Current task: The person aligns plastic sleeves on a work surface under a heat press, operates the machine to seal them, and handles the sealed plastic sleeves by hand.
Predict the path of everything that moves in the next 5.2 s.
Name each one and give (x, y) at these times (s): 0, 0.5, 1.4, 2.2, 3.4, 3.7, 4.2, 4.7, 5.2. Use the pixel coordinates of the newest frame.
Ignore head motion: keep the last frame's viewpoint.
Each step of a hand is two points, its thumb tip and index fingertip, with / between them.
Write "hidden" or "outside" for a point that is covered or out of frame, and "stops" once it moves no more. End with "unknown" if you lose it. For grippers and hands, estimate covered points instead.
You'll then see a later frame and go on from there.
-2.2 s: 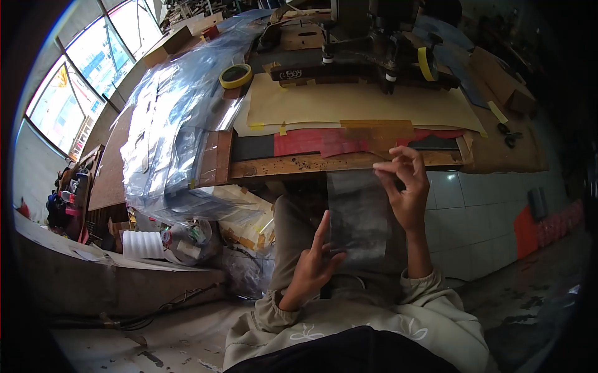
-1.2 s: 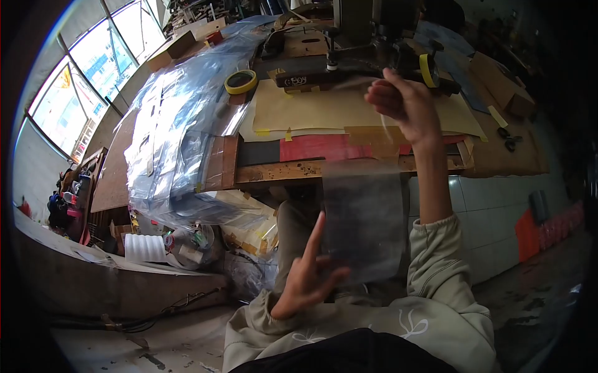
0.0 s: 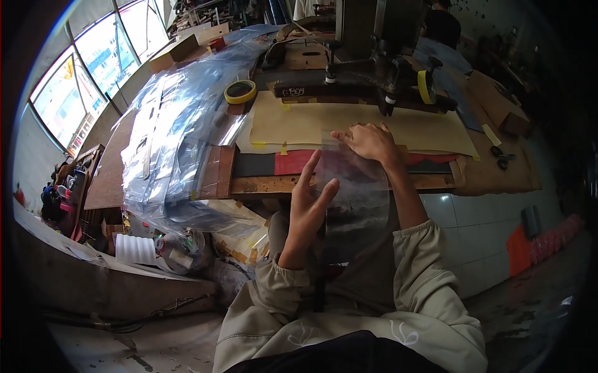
left hand: (335, 182)/(319, 152) (337, 176)/(324, 150) (340, 176)/(339, 161) (337, 182)/(329, 164) (333, 187)/(329, 170) (336, 186)/(331, 169) (337, 185)/(331, 168) (336, 187)/(330, 170) (338, 190)/(338, 173)
right hand: (331, 133)/(355, 147) (330, 130)/(353, 141) (331, 130)/(356, 140) (365, 212)/(378, 194) (367, 215)/(375, 194) stops

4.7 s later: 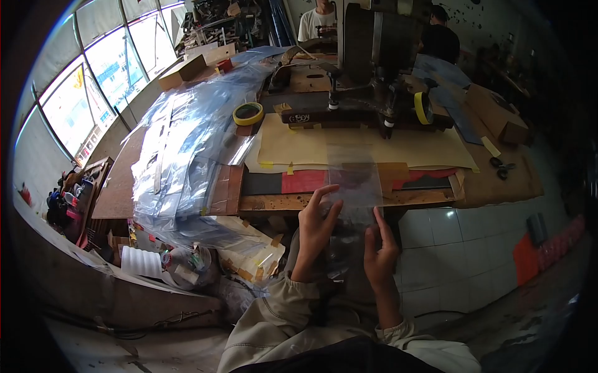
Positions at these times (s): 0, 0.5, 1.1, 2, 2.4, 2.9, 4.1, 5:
clear plastic sleeve: (354, 203) (353, 203) (360, 233) (360, 238) (359, 237) (355, 208) (354, 191) (354, 190)
left hand: (339, 204)/(334, 189) (341, 207)/(341, 191) (343, 250)/(344, 234) (344, 259)/(346, 241) (345, 259)/(345, 241) (342, 212)/(341, 200) (343, 182)/(342, 169) (341, 188)/(336, 172)
right hand: (369, 230)/(376, 210) (370, 230)/(377, 211) (406, 226)/(410, 205) (351, 159)/(343, 146) (353, 171)/(342, 161) (376, 235)/(386, 211) (376, 205)/(380, 184) (374, 212)/(378, 193)

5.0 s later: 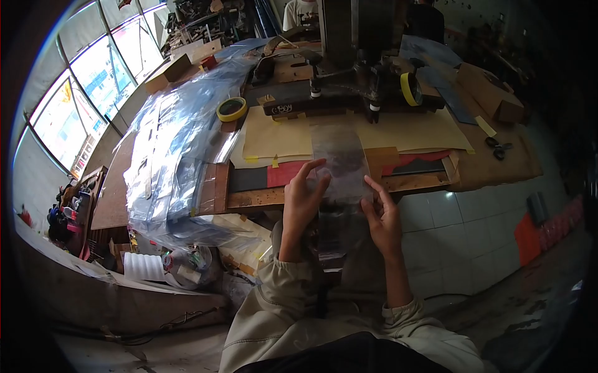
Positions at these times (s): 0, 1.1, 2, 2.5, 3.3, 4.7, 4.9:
clear plastic sleeve: (340, 179) (340, 187) (340, 186) (340, 186) (340, 187) (342, 217) (343, 219)
left hand: (326, 178)/(321, 162) (318, 197)/(309, 175) (318, 197)/(309, 175) (318, 197)/(309, 176) (316, 198)/(307, 175) (310, 252)/(306, 227) outside/(293, 364)
right hand: (363, 201)/(366, 180) (361, 203)/(364, 186) (361, 203)/(366, 184) (361, 204)/(366, 185) (360, 207)/(366, 188) (364, 240)/(362, 235) (364, 239)/(361, 233)

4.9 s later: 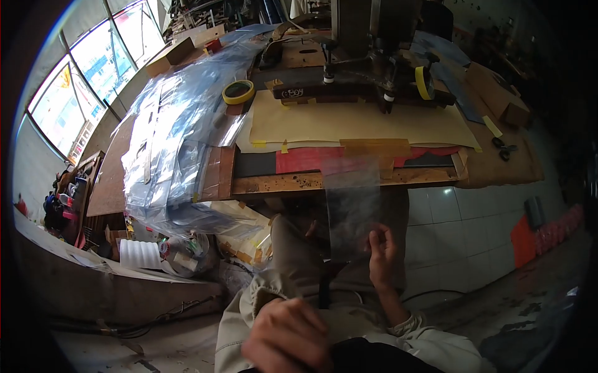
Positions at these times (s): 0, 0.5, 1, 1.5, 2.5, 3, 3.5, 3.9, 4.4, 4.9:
left hand: outside/(319, 366) outside outside (309, 144)/(308, 136) (331, 122)/(319, 102) (332, 122)/(326, 102) (332, 121)/(327, 101) (331, 128)/(328, 109) (339, 133)/(329, 108) (349, 130)/(339, 108)
right hand: (373, 230)/(370, 225) (375, 231)/(371, 225) (374, 231)/(372, 225) (374, 233)/(372, 227) (376, 229)/(375, 225) (377, 230)/(375, 226) (379, 233)/(377, 230) stops

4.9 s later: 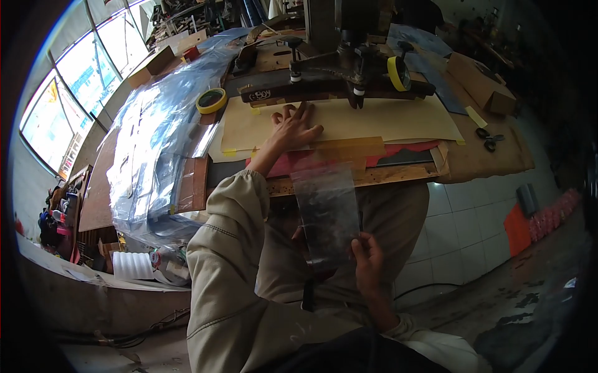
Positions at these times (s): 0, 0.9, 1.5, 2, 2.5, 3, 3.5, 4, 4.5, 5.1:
clear plastic sleeve: (327, 214) (327, 219) (327, 219) (324, 221) (326, 223) (329, 230) (323, 233) (310, 251) (302, 278) (311, 267)
left hand: (320, 131)/(310, 109) (330, 121)/(314, 116) (337, 126)/(320, 106) (344, 131)/(329, 111) (333, 119)/(314, 105) (329, 114)/(309, 109) (326, 130)/(327, 119) (298, 135)/(299, 135) (283, 264)/(287, 257) (316, 256)/(311, 255)
right hand: (354, 240)/(353, 236) (353, 240)/(352, 237) (355, 242)/(353, 240) (355, 246)/(354, 242) (356, 248)/(354, 244) (359, 249)/(358, 245) (354, 250)/(352, 246) (357, 254)/(353, 253) (296, 197)/(311, 186) (289, 113)/(322, 126)

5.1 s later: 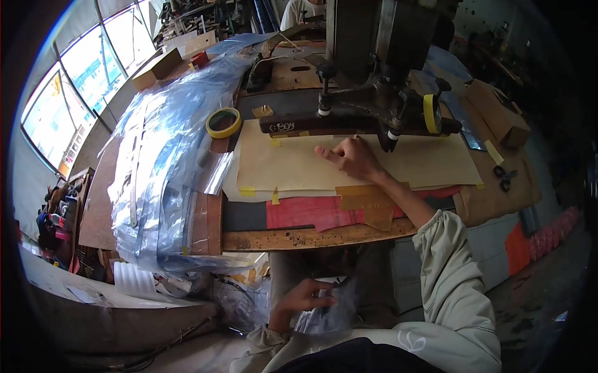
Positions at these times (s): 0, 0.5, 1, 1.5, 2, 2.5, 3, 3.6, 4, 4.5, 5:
clear plastic sleeve: (329, 310) (337, 306) (319, 264) (323, 265) (321, 267) (321, 272) (316, 271) (314, 273) (314, 272) (315, 273) (310, 268)
left hand: (335, 300)/(329, 297) (347, 300)/(343, 294) (328, 241)/(316, 235) (334, 244)/(324, 237) (333, 245)/(327, 236) (332, 245)/(325, 236) (333, 245)/(327, 235) (333, 245)/(324, 235) (331, 245)/(326, 236) (332, 243)/(321, 237) (329, 251)/(321, 243)
right hand: (316, 153)/(350, 169) (313, 156)/(335, 173) (304, 166)/(316, 170) (320, 176)/(335, 150) (316, 216)/(304, 195) (284, 106)/(286, 103) (301, 106)/(304, 104) (309, 107)/(311, 104) (316, 104)/(319, 100) (290, 94)/(286, 93) (327, 336)/(310, 300)

